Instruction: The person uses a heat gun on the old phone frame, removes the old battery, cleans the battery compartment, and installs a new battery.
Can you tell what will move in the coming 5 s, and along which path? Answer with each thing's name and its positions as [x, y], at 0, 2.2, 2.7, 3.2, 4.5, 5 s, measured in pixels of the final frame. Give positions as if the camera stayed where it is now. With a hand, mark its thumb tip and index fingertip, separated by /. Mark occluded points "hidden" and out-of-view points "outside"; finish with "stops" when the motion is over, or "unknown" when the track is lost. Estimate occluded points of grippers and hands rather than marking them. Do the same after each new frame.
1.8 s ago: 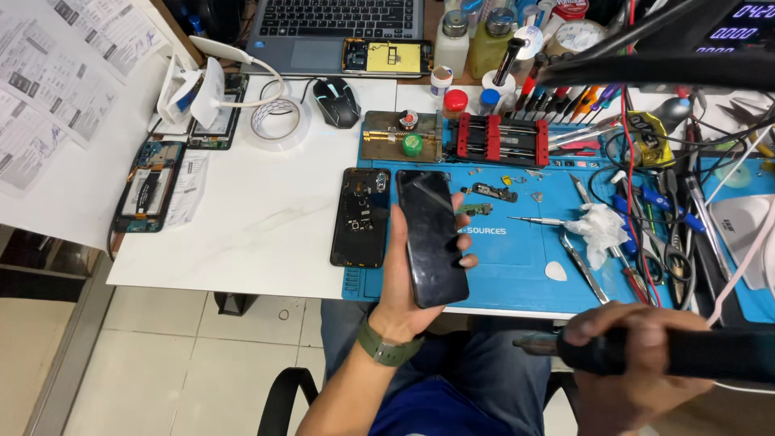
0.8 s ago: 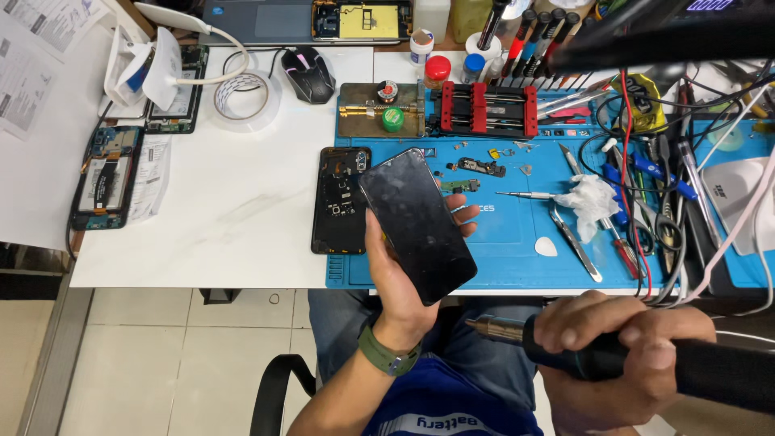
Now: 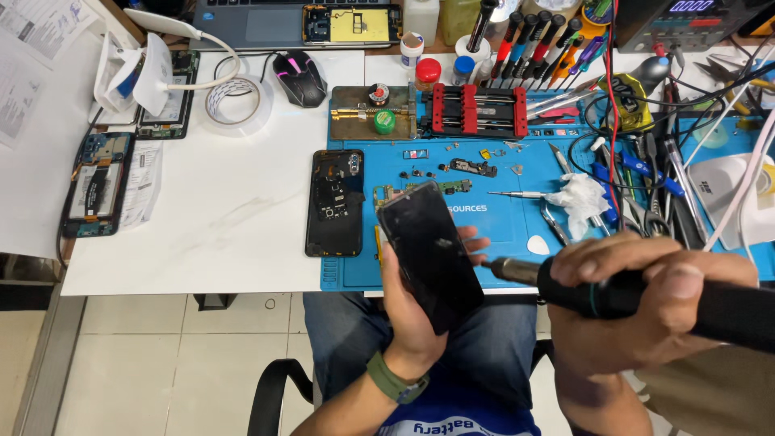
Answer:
phone frame with black screen: [430, 257] [377, 247] [381, 234] [393, 251] [451, 250] [481, 241]
left hand: [385, 252]/[454, 223] [331, 244]/[398, 220] [335, 234]/[398, 215] [344, 236]/[411, 211] [402, 237]/[475, 212] [411, 252]/[414, 207]
right hand: [678, 274]/[663, 279] outside unknown

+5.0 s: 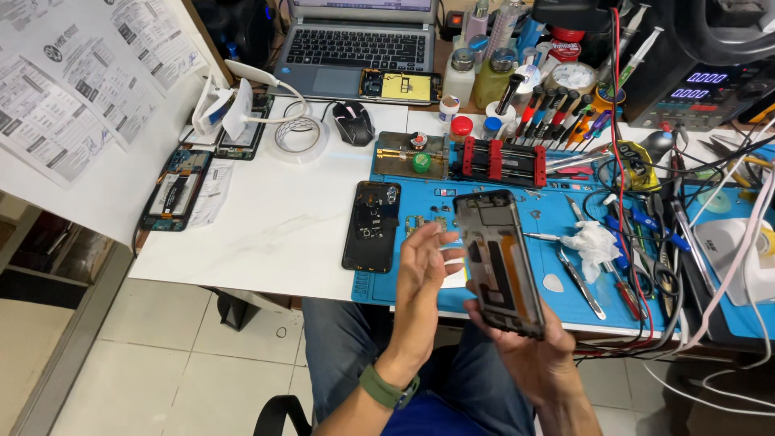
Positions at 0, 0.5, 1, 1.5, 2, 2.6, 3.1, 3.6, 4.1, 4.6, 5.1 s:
phone frame with black screen: [499, 263] [456, 270] [465, 271] [466, 252] [390, 233] [424, 248] [501, 258] stops
white battery with yellow edges: [452, 274] [452, 274] [452, 274] [452, 274] [452, 274] [513, 225] [513, 237] [481, 247] [469, 265] [466, 241] [453, 242]
crumpled white tissue: [592, 247] [592, 247] [592, 247] [592, 247] [592, 247] [592, 247] [592, 247] [582, 245] [470, 240] [432, 279] [437, 272]
left hand: [439, 263]/[442, 231] [464, 273]/[445, 249] [442, 269]/[450, 238] [469, 292]/[448, 255] [366, 276]/[352, 260] [422, 289]/[393, 263] [440, 336]/[450, 315] [442, 231]/[489, 217] [451, 243]/[498, 231] [403, 231]/[479, 219] [407, 229]/[461, 212]
right hand: [541, 332]/[498, 279] [506, 325]/[508, 292] [498, 301]/[498, 278] [490, 296]/[492, 275] [494, 277]/[493, 246] [519, 252]/[520, 251] [521, 280]/[516, 262] [578, 255]/[580, 229] [477, 288]/[465, 263] [468, 313]/[435, 296] [462, 299]/[446, 273]

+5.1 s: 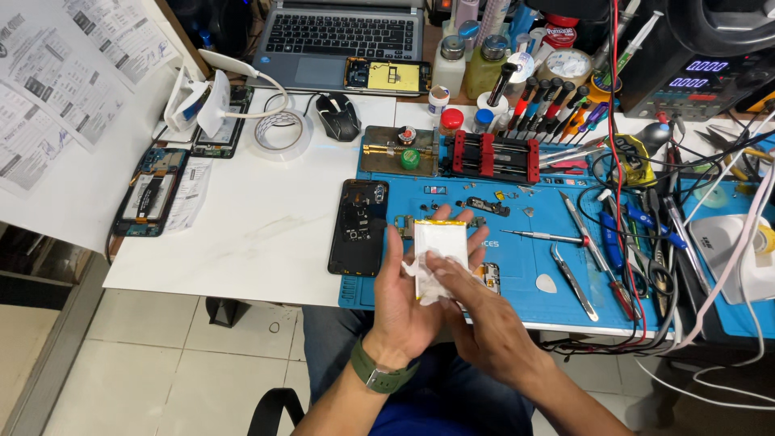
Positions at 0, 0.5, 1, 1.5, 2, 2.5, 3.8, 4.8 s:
white battery with yellow edges: [441, 257] [457, 253] [461, 253] [473, 253] [440, 250] [414, 258] [433, 263] [390, 241]
crumpled white tissue: [426, 281] [434, 268] [474, 236] [457, 268] [576, 240] stops
curved metal tweezers: [573, 282] [573, 282] [573, 282] [573, 282] [573, 282] hidden [448, 235] [397, 298]
left hand: [394, 236]/[451, 216] [408, 230]/[457, 207] [440, 235]/[481, 211] [415, 238]/[485, 227] [416, 238]/[463, 217] [398, 239]/[449, 206] [383, 246]/[460, 213] [364, 243]/[446, 206]
right hand: [452, 307]/[435, 281] [441, 313]/[432, 300] [490, 270]/[479, 245] [482, 301]/[450, 281] [558, 283]/[570, 274] [614, 269]/[619, 268] [456, 276]/[451, 270] [421, 321]/[422, 303]

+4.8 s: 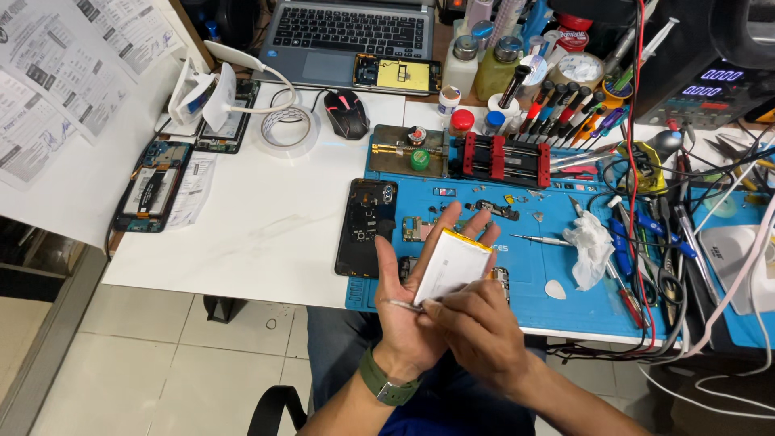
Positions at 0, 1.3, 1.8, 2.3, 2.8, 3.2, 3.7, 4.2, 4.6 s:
white battery with yellow edges: [453, 270] [439, 271] [438, 272] [438, 278] [435, 269] [434, 266] [427, 266] [425, 269] [425, 272]
curved metal tweezers: [412, 308] [441, 265] [428, 288] [449, 240] [467, 261] [404, 282] [416, 284] [437, 297] [433, 307]
left hand: [374, 248]/[458, 212] [362, 248]/[436, 206] [364, 252]/[442, 212] [365, 253]/[445, 213] [364, 246]/[438, 206] [366, 246]/[436, 209] [359, 248]/[430, 208] stops
right hand: [430, 328]/[431, 310] [451, 294]/[450, 287] [458, 296]/[449, 287] [459, 266]/[467, 260] [475, 282]/[480, 274] [433, 295]/[440, 282] [442, 298]/[447, 289] [470, 316]/[471, 300] [469, 319]/[470, 306]

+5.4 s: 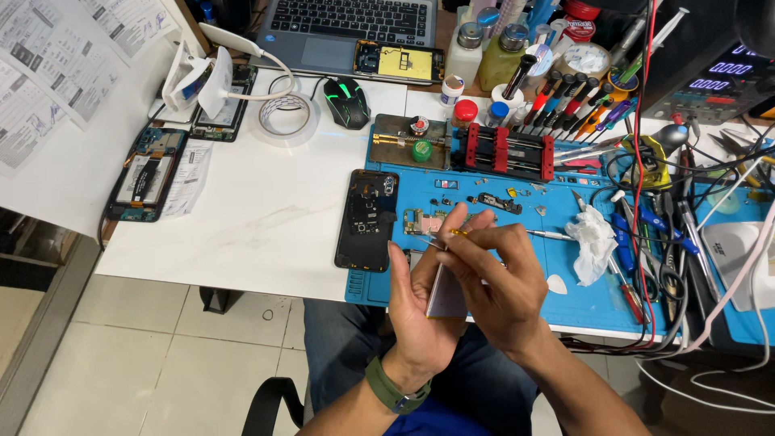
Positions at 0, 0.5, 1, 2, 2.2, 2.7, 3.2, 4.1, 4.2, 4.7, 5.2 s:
white battery with yellow edges: [447, 285] [440, 285] [449, 267] [444, 269] [442, 277] [431, 265] [436, 268] [428, 267] [439, 280] [440, 279] [428, 267]
curved metal tweezers: [436, 243] [415, 247] [401, 288] [398, 301] [451, 262] [411, 309] [403, 293] [432, 289] [460, 252] [462, 236] [436, 280]
left hand: [390, 254]/[467, 215] [375, 258]/[462, 215] [363, 264]/[457, 212] [373, 238]/[454, 209] [374, 238]/[458, 209] [364, 236]/[442, 204] [371, 251]/[443, 213] [406, 259]/[425, 201] [415, 265]/[437, 206] [415, 266]/[438, 208] [400, 247]/[427, 195]
right hand: [450, 260]/[453, 248] [440, 264]/[433, 256] [423, 298]/[421, 281] [422, 320]/[424, 304] [465, 283]/[467, 273] [430, 329]/[431, 311] [419, 315]/[426, 302] [455, 306]/[459, 294] [469, 274]/[479, 265] [473, 262]/[484, 251] [456, 303]/[460, 292]

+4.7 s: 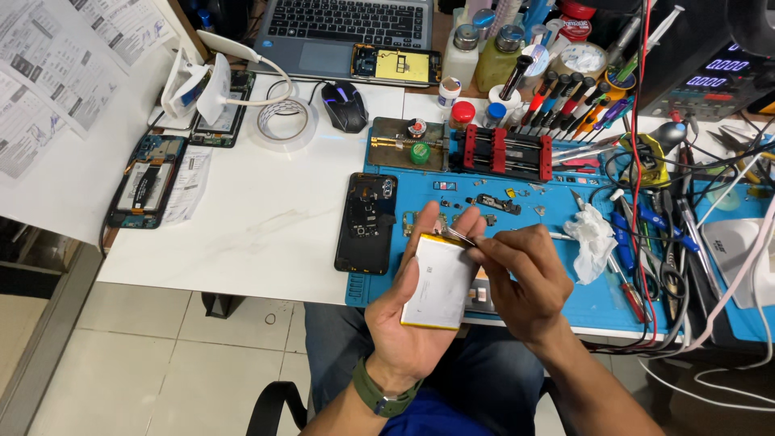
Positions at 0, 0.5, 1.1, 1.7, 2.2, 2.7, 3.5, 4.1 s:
white battery with yellow edges: [438, 281] [426, 269] [419, 269] [433, 287] [427, 277] [428, 284] [422, 265] [459, 270]
curved metal tweezers: [460, 237] [435, 282] [423, 318] [417, 241] [403, 265] [400, 251] [374, 304] hidden
left hand: [412, 269]/[435, 210] [398, 251]/[424, 197] [389, 254]/[418, 197] [382, 252]/[445, 209] [368, 247]/[438, 205] [382, 259]/[439, 210] [353, 241]/[421, 198] [456, 265]/[444, 211]
right hand: [472, 264]/[482, 253] [455, 305]/[458, 294] [443, 327]/[448, 317] [439, 263]/[440, 257] [429, 294]/[427, 280] [427, 277]/[426, 268] [401, 325]/[401, 310] [558, 266]/[559, 247]

